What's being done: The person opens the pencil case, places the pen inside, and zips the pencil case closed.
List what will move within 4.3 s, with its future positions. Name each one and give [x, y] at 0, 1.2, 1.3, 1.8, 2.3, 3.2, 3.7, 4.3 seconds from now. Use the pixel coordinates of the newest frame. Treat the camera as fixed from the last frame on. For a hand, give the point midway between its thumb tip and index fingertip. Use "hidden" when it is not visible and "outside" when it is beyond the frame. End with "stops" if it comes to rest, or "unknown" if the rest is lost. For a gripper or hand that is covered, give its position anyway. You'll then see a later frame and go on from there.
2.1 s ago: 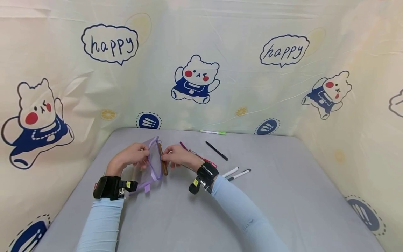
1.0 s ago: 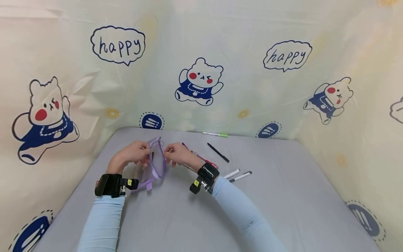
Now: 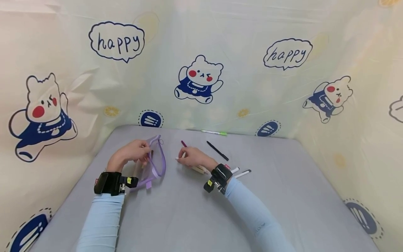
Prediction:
cream pen: [190, 166] [189, 165] [188, 165] [189, 165] [189, 164] [182, 158] [174, 159] [163, 157]
right hand: [172, 160] [180, 163] [180, 164] [180, 165] [181, 163] [173, 158] [167, 158] [154, 157]

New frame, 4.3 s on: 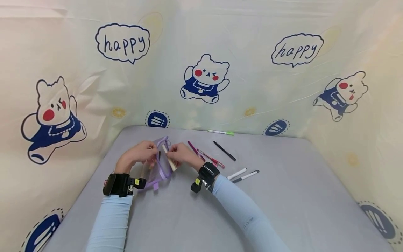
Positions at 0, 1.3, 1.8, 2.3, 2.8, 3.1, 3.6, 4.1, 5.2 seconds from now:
pale pink pen: [205, 167] [205, 167] [205, 167] [205, 167] [205, 167] [201, 164] [201, 164] [201, 163] [189, 158]
right hand: [161, 157] [177, 154] [183, 157] [187, 158] [191, 160] [193, 163] [194, 164] [192, 162] [182, 157]

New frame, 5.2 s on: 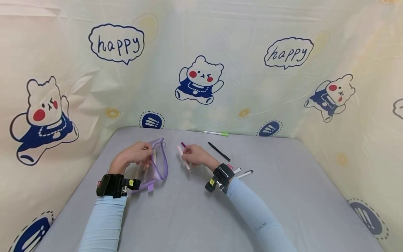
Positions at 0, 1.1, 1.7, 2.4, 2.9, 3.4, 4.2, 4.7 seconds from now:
pale pink pen: [184, 158] [170, 157] [164, 158] [156, 160] hidden hidden hidden hidden
magenta pen: [184, 146] [184, 146] [184, 146] [184, 146] [184, 146] [184, 146] [184, 146] [191, 153]
right hand: [177, 157] [163, 158] [156, 159] [152, 158] [159, 154] [165, 154] [177, 151] [182, 151]

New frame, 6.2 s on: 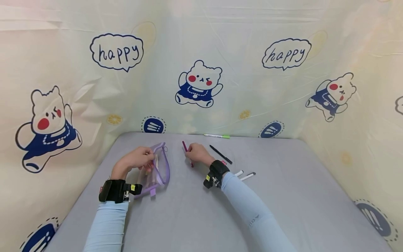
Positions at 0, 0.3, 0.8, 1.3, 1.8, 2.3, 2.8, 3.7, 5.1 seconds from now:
magenta pen: [188, 154] [187, 155] [181, 156] [177, 158] [174, 159] [169, 161] [160, 164] stops
right hand: [181, 155] [180, 155] [175, 157] [170, 158] [167, 160] [162, 162] [157, 160] [161, 157] [179, 159]

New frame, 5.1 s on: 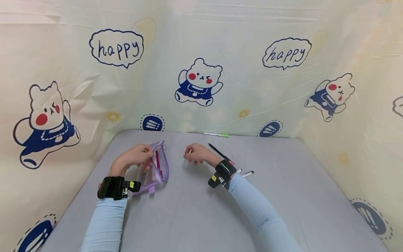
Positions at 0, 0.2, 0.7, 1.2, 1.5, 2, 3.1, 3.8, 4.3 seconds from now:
red and clear pen: [206, 160] [206, 160] [206, 160] [206, 160] [206, 160] [205, 160] [202, 158] [197, 158] [193, 158]
right hand: [178, 157] [182, 157] [189, 156] [196, 156] [198, 159] [197, 160] [194, 157] [189, 157] [184, 156]

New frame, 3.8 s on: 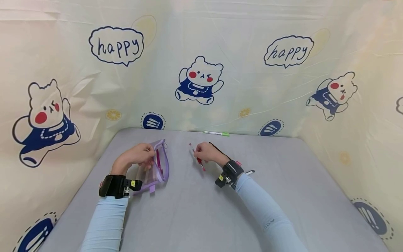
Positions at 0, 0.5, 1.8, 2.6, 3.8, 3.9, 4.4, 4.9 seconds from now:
red and clear pen: [198, 157] [193, 157] [172, 161] [166, 160] [162, 165] [161, 165] hidden hidden
right hand: [189, 156] [184, 155] [163, 159] [157, 157] [152, 155] [152, 155] [159, 153] [172, 150]

